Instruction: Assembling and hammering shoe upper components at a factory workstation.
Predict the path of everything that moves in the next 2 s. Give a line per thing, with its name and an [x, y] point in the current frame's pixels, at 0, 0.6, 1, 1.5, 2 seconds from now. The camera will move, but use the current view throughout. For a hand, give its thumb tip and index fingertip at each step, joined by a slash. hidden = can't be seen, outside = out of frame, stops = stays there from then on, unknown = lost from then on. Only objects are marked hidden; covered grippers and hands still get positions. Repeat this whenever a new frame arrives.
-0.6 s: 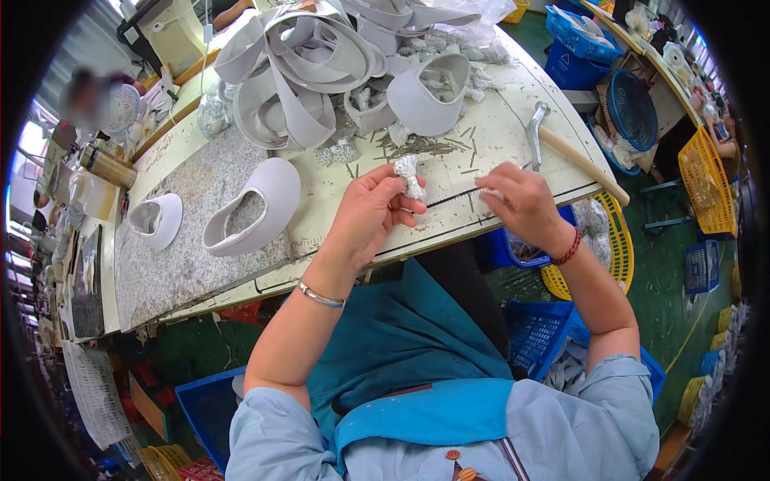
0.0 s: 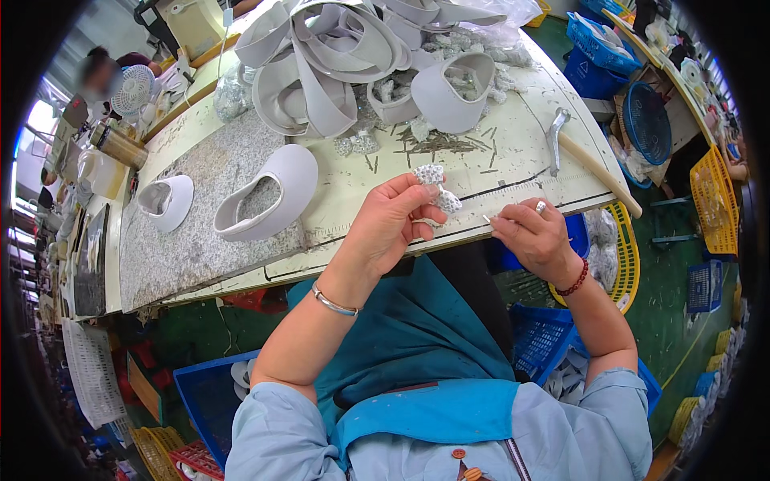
silver rhinestone bow ornament: [438, 189] [423, 216] stops
small metal fastening strip: [487, 219] [440, 222] [440, 217] hidden hidden
left hand: [429, 188]/[441, 181] [425, 214]/[430, 200] [421, 223]/[423, 212] unknown
right hand: [499, 234]/[498, 222] [452, 216]/[443, 216] [453, 211]/[449, 217] stops

